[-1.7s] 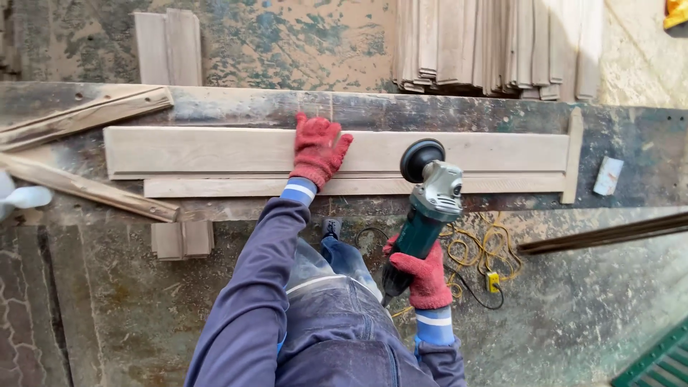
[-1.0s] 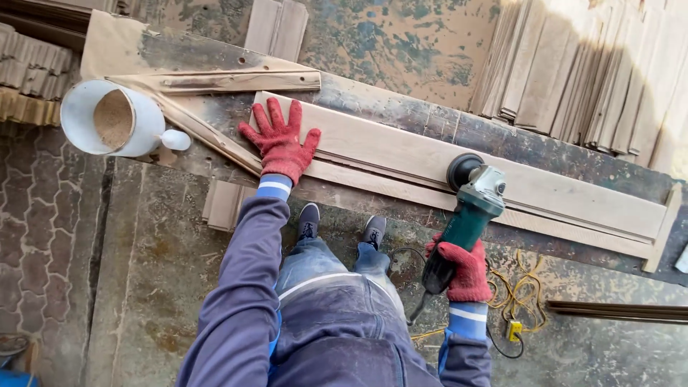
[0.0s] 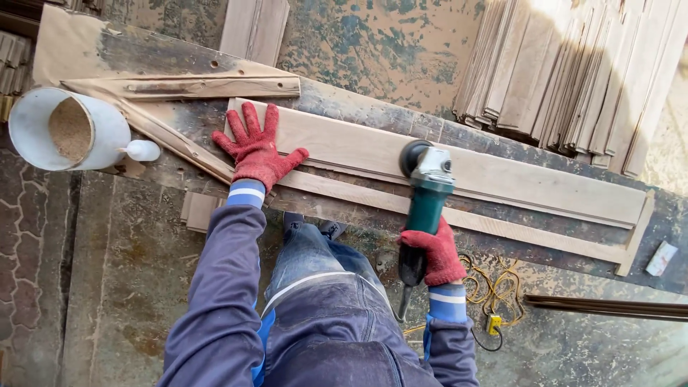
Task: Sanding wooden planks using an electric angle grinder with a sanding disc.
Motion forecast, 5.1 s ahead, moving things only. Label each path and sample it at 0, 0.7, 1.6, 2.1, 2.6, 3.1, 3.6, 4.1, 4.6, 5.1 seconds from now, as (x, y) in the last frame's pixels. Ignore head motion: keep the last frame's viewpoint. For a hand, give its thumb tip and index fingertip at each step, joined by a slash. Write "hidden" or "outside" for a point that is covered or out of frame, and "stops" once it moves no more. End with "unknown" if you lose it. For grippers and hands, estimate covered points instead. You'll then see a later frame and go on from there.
teal angle grinder with sanding disc: (426, 209) (422, 198) (406, 186) (404, 185) (455, 200) (425, 187) (394, 193) (437, 190) (427, 188) (465, 192)
wide pale wooden plank: (430, 166) (426, 163) (421, 152) (427, 150) (422, 152) (421, 151) (422, 151) (413, 151) (421, 150) (425, 154)
left hand: (305, 152)/(269, 109) (305, 155)/(308, 111) (312, 130)/(313, 115) (312, 126)/(313, 114) stops
right hand: (402, 236)/(419, 217) (399, 229)/(413, 211) (377, 215)/(397, 199) (377, 212)/(396, 195) (424, 217)/(439, 209) (394, 209)/(412, 196) (369, 222)/(389, 204) (410, 210)/(424, 199) (401, 211)/(417, 197) (439, 211)/(451, 200)

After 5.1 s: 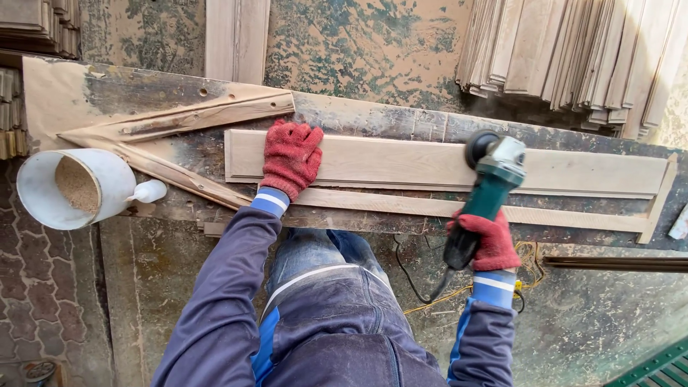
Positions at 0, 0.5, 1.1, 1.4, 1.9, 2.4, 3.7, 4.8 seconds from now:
teal angle grinder with sanding disc: (486, 198) (420, 195) (443, 211) (385, 222) (454, 217) (405, 211) (361, 209) (417, 219)
left hand: (318, 149)/(319, 138) (317, 147)/(318, 136) (323, 148)/(323, 137) (323, 147)/(322, 136) (322, 147)/(322, 135) (320, 144)/(319, 135) (310, 137)/(313, 115) (319, 139)/(322, 130)
right hand: (461, 220)/(472, 205) (396, 231)/(411, 204) (418, 241)/(433, 220) (370, 262)/(385, 228) (425, 245)/(442, 226) (382, 250)/(399, 220) (346, 252)/(361, 215) (394, 255)/(411, 227)

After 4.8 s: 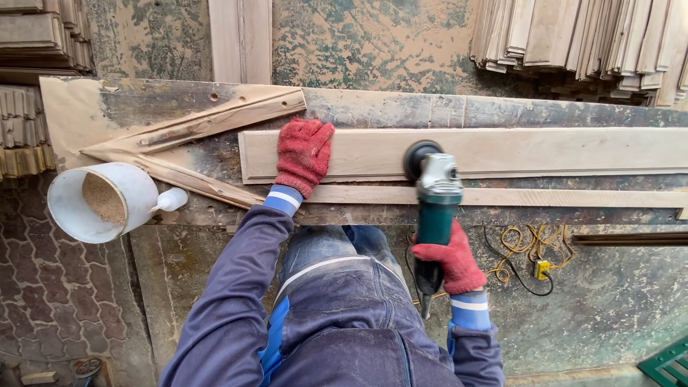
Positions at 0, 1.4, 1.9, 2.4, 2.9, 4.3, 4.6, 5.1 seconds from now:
teal angle grinder with sanding disc: (434, 215) (477, 202) (467, 214) (427, 209) (442, 198) (384, 212) (458, 218) (595, 222)
wide pale wooden plank: (466, 153) (468, 152) (470, 153) (469, 152) (465, 153) (474, 155) (479, 159) (457, 155)
left hand: (329, 140)/(332, 130) (330, 140)/(334, 129) (332, 142)/(335, 129) (329, 141)/(333, 124) (322, 135)/(318, 108) (322, 134)/(324, 117) (326, 135)/(329, 118) (382, 158)/(378, 138)
right hand: (412, 253)/(428, 224) (450, 233)/(467, 212) (439, 243)/(457, 223) (404, 246)/(424, 216) (417, 231)/(433, 206) (368, 257)/(384, 217) (435, 250)/(452, 224) (576, 250)/(567, 222)

